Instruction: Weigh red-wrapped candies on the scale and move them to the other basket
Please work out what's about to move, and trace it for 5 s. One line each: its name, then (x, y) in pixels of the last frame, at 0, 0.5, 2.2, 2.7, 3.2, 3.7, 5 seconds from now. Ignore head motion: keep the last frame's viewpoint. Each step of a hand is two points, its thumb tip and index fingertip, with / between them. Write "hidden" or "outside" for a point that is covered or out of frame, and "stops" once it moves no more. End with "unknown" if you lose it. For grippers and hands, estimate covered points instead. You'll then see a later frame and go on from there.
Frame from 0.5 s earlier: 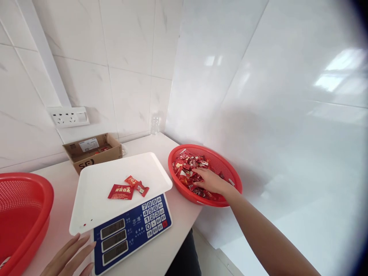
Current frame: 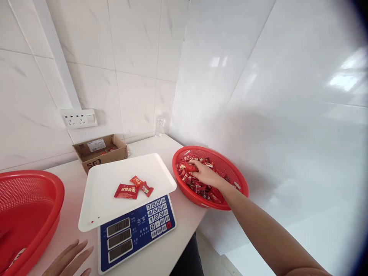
plain red snack pouch: (187, 166) (164, 172) (124, 177) stops
handful of red and white candies: hidden hidden hidden hidden (202, 188) (178, 173) (146, 187)
right hand: (192, 173)/(186, 163) (163, 170)/(164, 165) (170, 184)/(166, 176) unknown

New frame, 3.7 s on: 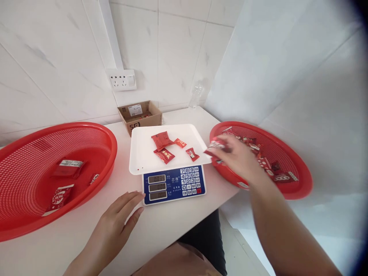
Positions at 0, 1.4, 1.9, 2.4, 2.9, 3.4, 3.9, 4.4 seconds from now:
plain red snack pouch: (162, 140) (162, 140) (162, 140) (162, 140) (162, 140) (163, 137) (138, 128) (103, 164)
handful of red and white candies: (217, 146) (180, 153) stops
red plastic basket: hidden hidden (23, 194) (36, 189) (48, 185) stops
left hand: (141, 209)/(145, 196) (135, 211)/(140, 198) (127, 197)/(131, 185) unknown
right hand: (211, 148)/(213, 140) (227, 163)/(225, 153) (229, 168)/(227, 163) stops

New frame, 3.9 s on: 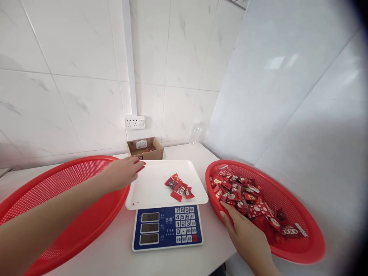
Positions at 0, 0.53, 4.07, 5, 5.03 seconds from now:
plain red snack pouch: (141, 163) (104, 195) stops
handful of red and white candies: (177, 189) (178, 191) (95, 219) stops
large red packet with yellow characters: hidden hidden (243, 183) (157, 182) (157, 182)
left hand: (136, 171)/(143, 168) (185, 204)/(188, 184) (144, 227)/(148, 210) (152, 198)/(143, 176) (152, 199)/(142, 177)
right hand: (225, 212)/(222, 204) (225, 212)/(222, 204) (241, 179)/(241, 168) (222, 183)/(218, 171) (228, 186)/(222, 173)

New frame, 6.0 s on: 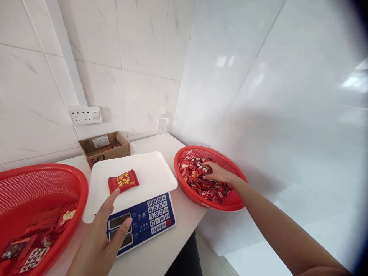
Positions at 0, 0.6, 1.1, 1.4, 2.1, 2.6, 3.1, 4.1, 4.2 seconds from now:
dark red candy with white patch: hidden hidden hidden hidden hidden hidden hidden (149, 192) (153, 183)
left hand: (127, 213)/(118, 191) (125, 218)/(118, 195) (129, 220)/(122, 198) (128, 222)/(121, 199) (133, 220)/(128, 200) (128, 222)/(125, 202) (136, 220)/(132, 202) (100, 220)/(96, 209) (95, 224)/(90, 211)
right hand: (202, 177)/(201, 164) (203, 169)/(200, 170) (201, 186)/(198, 177) (210, 166)/(210, 164) (204, 173)/(201, 166) (202, 172)/(202, 169) (210, 162)/(211, 158) (138, 200)/(138, 193) (143, 189)/(142, 184)

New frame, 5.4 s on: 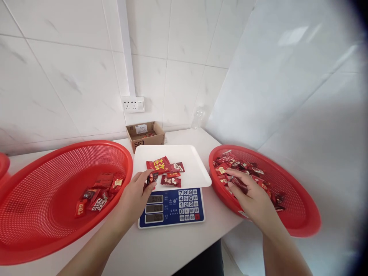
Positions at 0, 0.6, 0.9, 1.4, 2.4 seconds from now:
red candy packet with dark label: (152, 178) (157, 174) (159, 168) (158, 175) (157, 178)
slim dark red candy: (239, 184) (248, 191) (248, 191) (246, 192) (247, 194)
left hand: (154, 180)/(154, 171) (158, 174)/(157, 168) (160, 168)/(159, 164) (164, 171)/(161, 164) (146, 194)/(146, 189)
right hand: (230, 182)/(225, 171) (240, 188)/(236, 180) (240, 188)/(236, 180) (238, 188)/(234, 180) (241, 193)/(234, 182)

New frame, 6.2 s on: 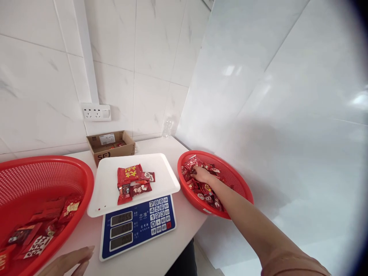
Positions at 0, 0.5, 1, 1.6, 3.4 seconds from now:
small orange-red candy: hidden hidden (169, 176) (158, 191) (158, 191)
right hand: (190, 173)/(190, 169) (185, 171)/(186, 169) (170, 178)/(166, 173) (190, 195)/(189, 187) (188, 195)/(188, 186)

